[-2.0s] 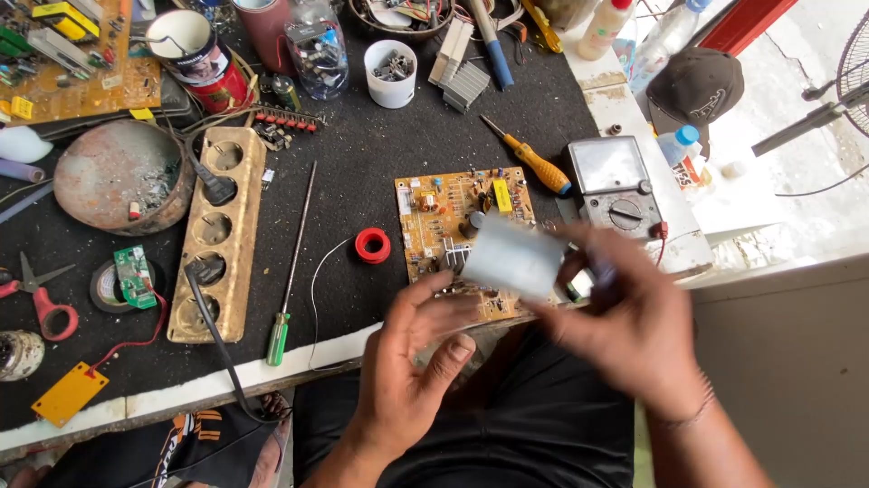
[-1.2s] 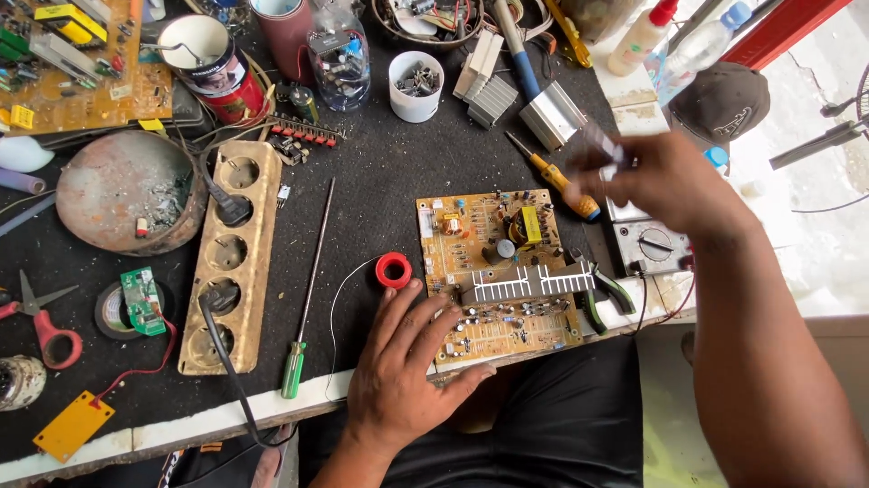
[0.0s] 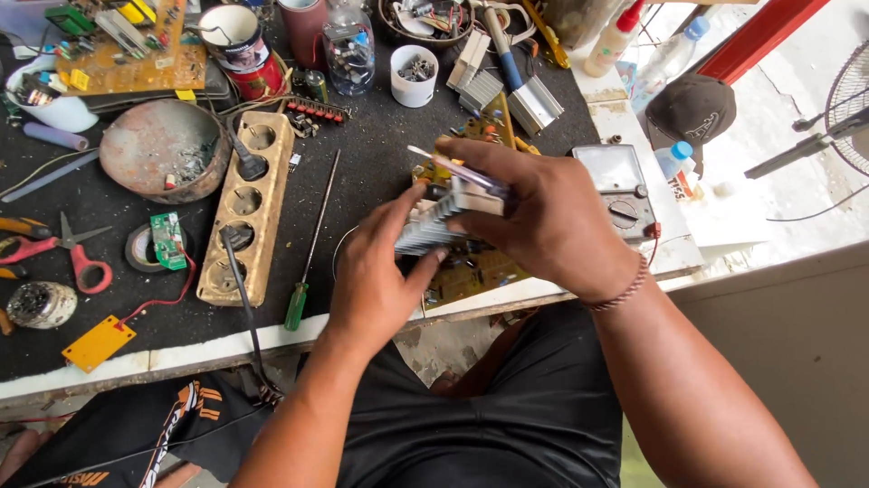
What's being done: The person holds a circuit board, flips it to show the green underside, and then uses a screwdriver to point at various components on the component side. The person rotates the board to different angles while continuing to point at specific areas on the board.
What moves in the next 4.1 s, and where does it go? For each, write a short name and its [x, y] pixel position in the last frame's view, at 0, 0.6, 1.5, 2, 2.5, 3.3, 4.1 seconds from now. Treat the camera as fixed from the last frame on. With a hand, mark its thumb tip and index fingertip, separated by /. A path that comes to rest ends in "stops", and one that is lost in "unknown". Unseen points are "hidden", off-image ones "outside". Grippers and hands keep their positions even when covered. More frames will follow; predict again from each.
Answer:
large orange and green circuit board: [475, 224] [431, 188] [462, 221] [459, 218] [471, 220] [465, 222] [465, 225]
clear purple tester screwdriver: [464, 174] [539, 232] [593, 240] [580, 244] [558, 250] [560, 264] [562, 267]
left hand: [439, 249]/[421, 186] [397, 251]/[408, 203] [373, 269]/[401, 230] [413, 271]/[412, 222] [427, 278]/[403, 208] [423, 274]/[400, 210] [420, 273]/[398, 210]
right hand: [450, 229]/[442, 151] [505, 257]/[502, 238] [528, 266]/[531, 234] [529, 261]/[528, 240] [528, 265]/[535, 225] [528, 275]/[537, 248] [525, 275]/[532, 257]

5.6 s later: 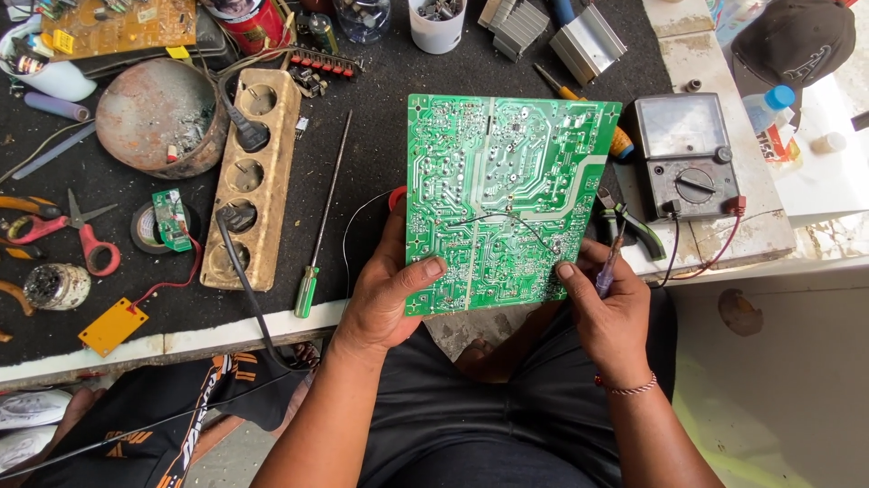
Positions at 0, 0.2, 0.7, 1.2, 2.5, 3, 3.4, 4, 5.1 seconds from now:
large orange and green circuit board: [502, 203] [500, 202] [502, 200] [497, 200] [573, 320] [542, 322] [571, 338] [502, 255] [393, 202]
clear purple tester screwdriver: [611, 258] [610, 260] [609, 254] [608, 258] hidden [691, 264] [701, 250] [747, 253] [619, 249]
left hand: [443, 269]/[416, 186] [445, 268]/[419, 182] [442, 266]/[417, 184] [440, 266]/[414, 186] [471, 399]/[442, 256] [517, 382]/[527, 405] [401, 395]/[471, 274] [460, 323]/[470, 293] [391, 286]/[391, 296]
right hand: [561, 264]/[573, 243] [561, 265]/[574, 244] [562, 265]/[573, 242] [560, 266]/[571, 243] [727, 273]/[663, 246] [666, 306]/[621, 292] [673, 287]/[653, 275] [741, 239]/[689, 220] [575, 279]/[608, 230]

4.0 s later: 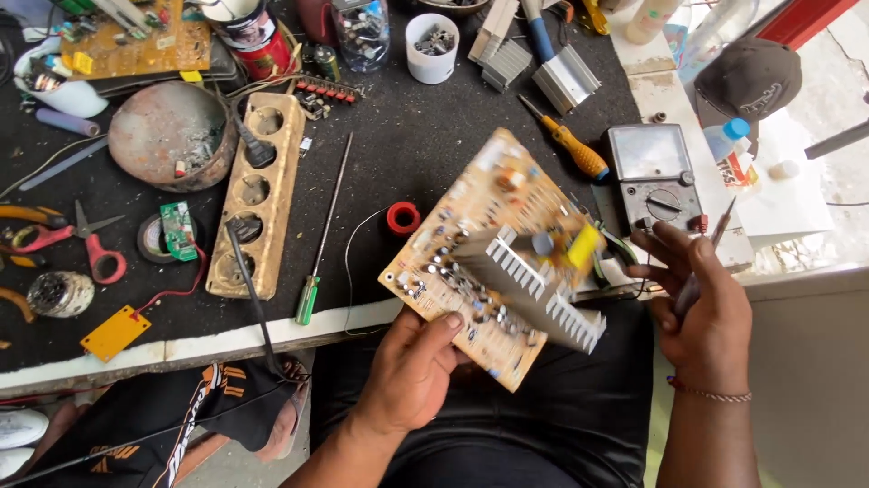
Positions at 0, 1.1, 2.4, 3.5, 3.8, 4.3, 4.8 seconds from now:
large orange and green circuit board: [492, 260] [392, 211] [477, 245] [466, 231] stops
clear purple tester screwdriver: [706, 258] [596, 257] [607, 254] [582, 247] stops
green-handled cutting pliers: [608, 247] [610, 238] [563, 183] stops
left hand: [453, 322]/[462, 296] [389, 289]/[389, 297] [420, 318]/[437, 283] [434, 301]/[395, 235] [443, 290]/[437, 266] [448, 274]/[430, 268] [435, 273]/[431, 271]
right hand: [700, 245]/[657, 230] [558, 284]/[586, 239] [559, 280]/[568, 283] [546, 272]/[541, 256] [542, 264]/[534, 260] [545, 272]/[543, 259] [545, 271]/[544, 251]

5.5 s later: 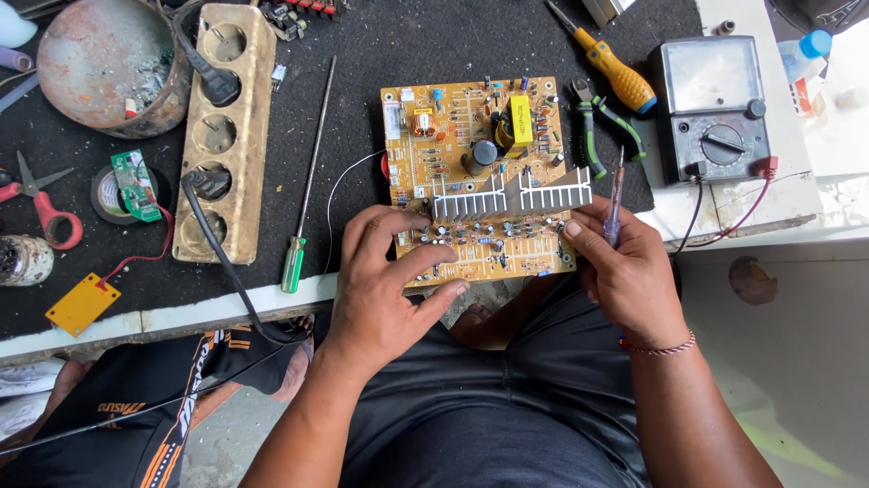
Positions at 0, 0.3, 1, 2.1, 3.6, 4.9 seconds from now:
left hand: [457, 279]/[450, 257] [463, 280]/[468, 273] [467, 273]/[466, 271] [474, 277]/[470, 259] [472, 276]/[472, 262] [464, 282]/[449, 250]

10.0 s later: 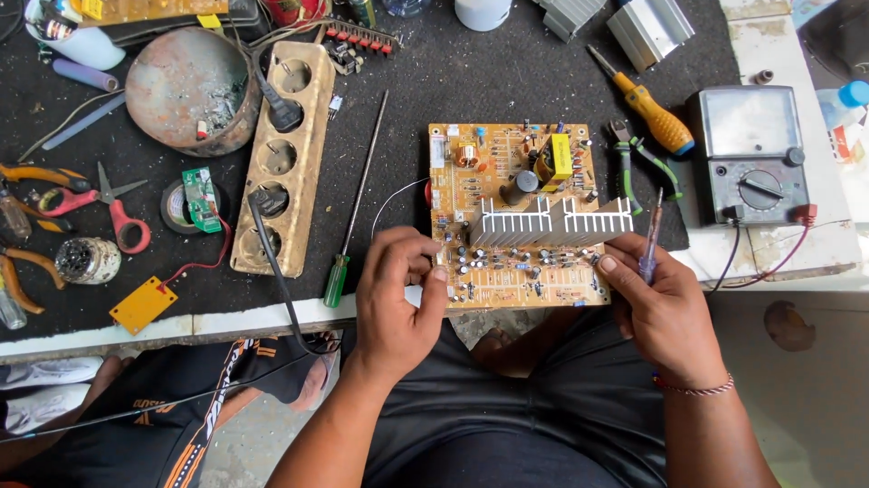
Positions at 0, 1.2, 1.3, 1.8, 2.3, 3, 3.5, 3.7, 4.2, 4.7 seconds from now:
left hand: [436, 271]/[437, 250] [443, 243]/[426, 192] [443, 242]/[427, 192] [440, 235]/[425, 189] [453, 248]/[433, 190] [462, 256]/[432, 193] [463, 255]/[432, 192] [463, 255]/[432, 193] [462, 255]/[432, 192] [523, 308]/[509, 275]
right hand: [605, 259]/[596, 251] [604, 261]/[595, 253] [605, 261]/[596, 253] [607, 270]/[609, 242] [607, 266]/[606, 237] [606, 266]/[605, 237] [606, 265]/[607, 236] [608, 268]/[609, 239] [607, 265]/[607, 238] [604, 262]/[602, 236]

